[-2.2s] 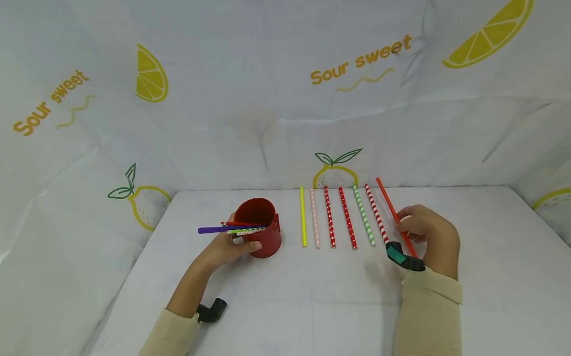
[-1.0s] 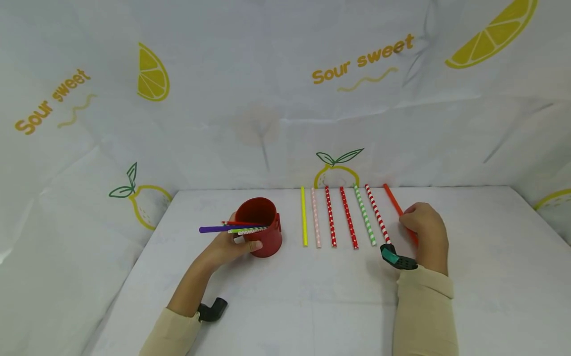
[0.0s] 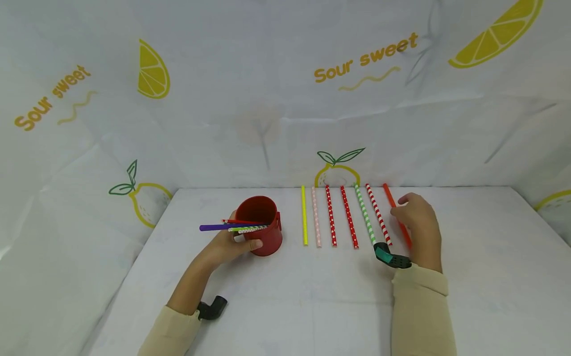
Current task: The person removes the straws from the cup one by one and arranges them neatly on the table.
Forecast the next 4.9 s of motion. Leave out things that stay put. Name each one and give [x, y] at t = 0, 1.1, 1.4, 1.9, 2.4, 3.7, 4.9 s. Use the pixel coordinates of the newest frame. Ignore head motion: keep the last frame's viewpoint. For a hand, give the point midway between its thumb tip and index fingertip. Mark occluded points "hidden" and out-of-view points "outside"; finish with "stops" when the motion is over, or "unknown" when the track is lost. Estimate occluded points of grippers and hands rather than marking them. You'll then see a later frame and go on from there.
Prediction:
purple straw: [232, 226] [229, 226] [228, 223] [232, 227] [246, 229] [312, 168] [381, 169]
right hand: [404, 210] [240, 238] [237, 232] [240, 231] [258, 232] [310, 171] [384, 160]

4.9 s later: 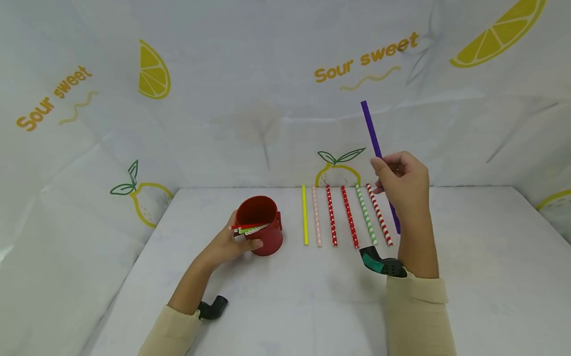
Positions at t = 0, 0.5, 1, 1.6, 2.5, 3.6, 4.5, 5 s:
purple straw: [382, 169] [428, 186] [438, 206] [433, 216] [425, 228] stops
white straw with small red spots: [254, 230] [254, 230] [254, 230] [254, 230] [254, 230] [254, 230] [253, 230] [260, 219]
right hand: [385, 160] [434, 166] [441, 186] unknown

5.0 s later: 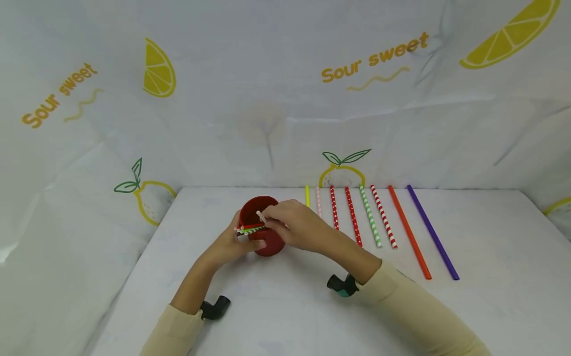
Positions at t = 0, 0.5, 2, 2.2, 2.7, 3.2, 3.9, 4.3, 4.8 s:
white straw with small red spots: [263, 220] [288, 189] [298, 261] [298, 272] [305, 291] [309, 296] stops
right hand: [271, 225] [299, 184] [305, 230] [304, 241] [306, 273] [310, 277] [312, 272] [313, 242] [280, 232]

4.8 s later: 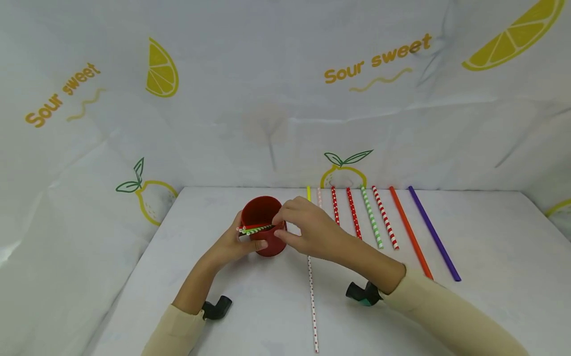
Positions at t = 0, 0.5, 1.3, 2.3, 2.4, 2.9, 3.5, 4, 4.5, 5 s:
dark green and white striped straw: [257, 230] [257, 230] [257, 230] [269, 214] [272, 211] [281, 204] [293, 198] [292, 229] [296, 258] [306, 291]
right hand: [282, 232] [265, 235] [264, 235] [272, 221] [274, 218] [280, 207] [297, 197] [298, 218] [298, 252] [305, 290]

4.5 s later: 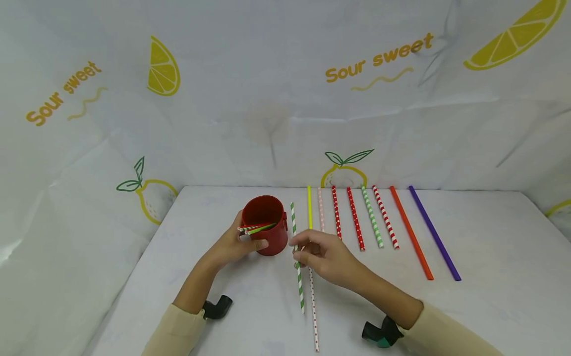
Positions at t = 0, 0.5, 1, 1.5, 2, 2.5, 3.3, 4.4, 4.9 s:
dark green and white striped straw: [297, 257] [307, 290] [316, 303] [328, 304] stops
right hand: [299, 252] [306, 289] [316, 300] [326, 298] [330, 298] [329, 298] [329, 281] [276, 229] [268, 233]

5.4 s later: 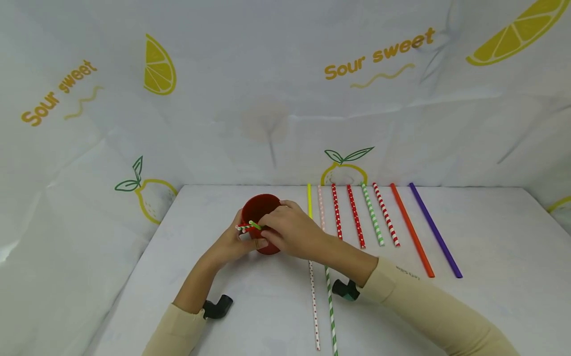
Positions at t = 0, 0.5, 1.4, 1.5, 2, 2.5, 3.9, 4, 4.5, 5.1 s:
lime green straw: [259, 227] [260, 228] [270, 205] [273, 205] [288, 197] [297, 194] [315, 274] [319, 279] [335, 298] [349, 301]
right hand: [267, 233] [267, 231] [276, 217] [276, 217] [288, 203] [300, 196] [319, 267] [322, 271] [338, 286] [345, 286]

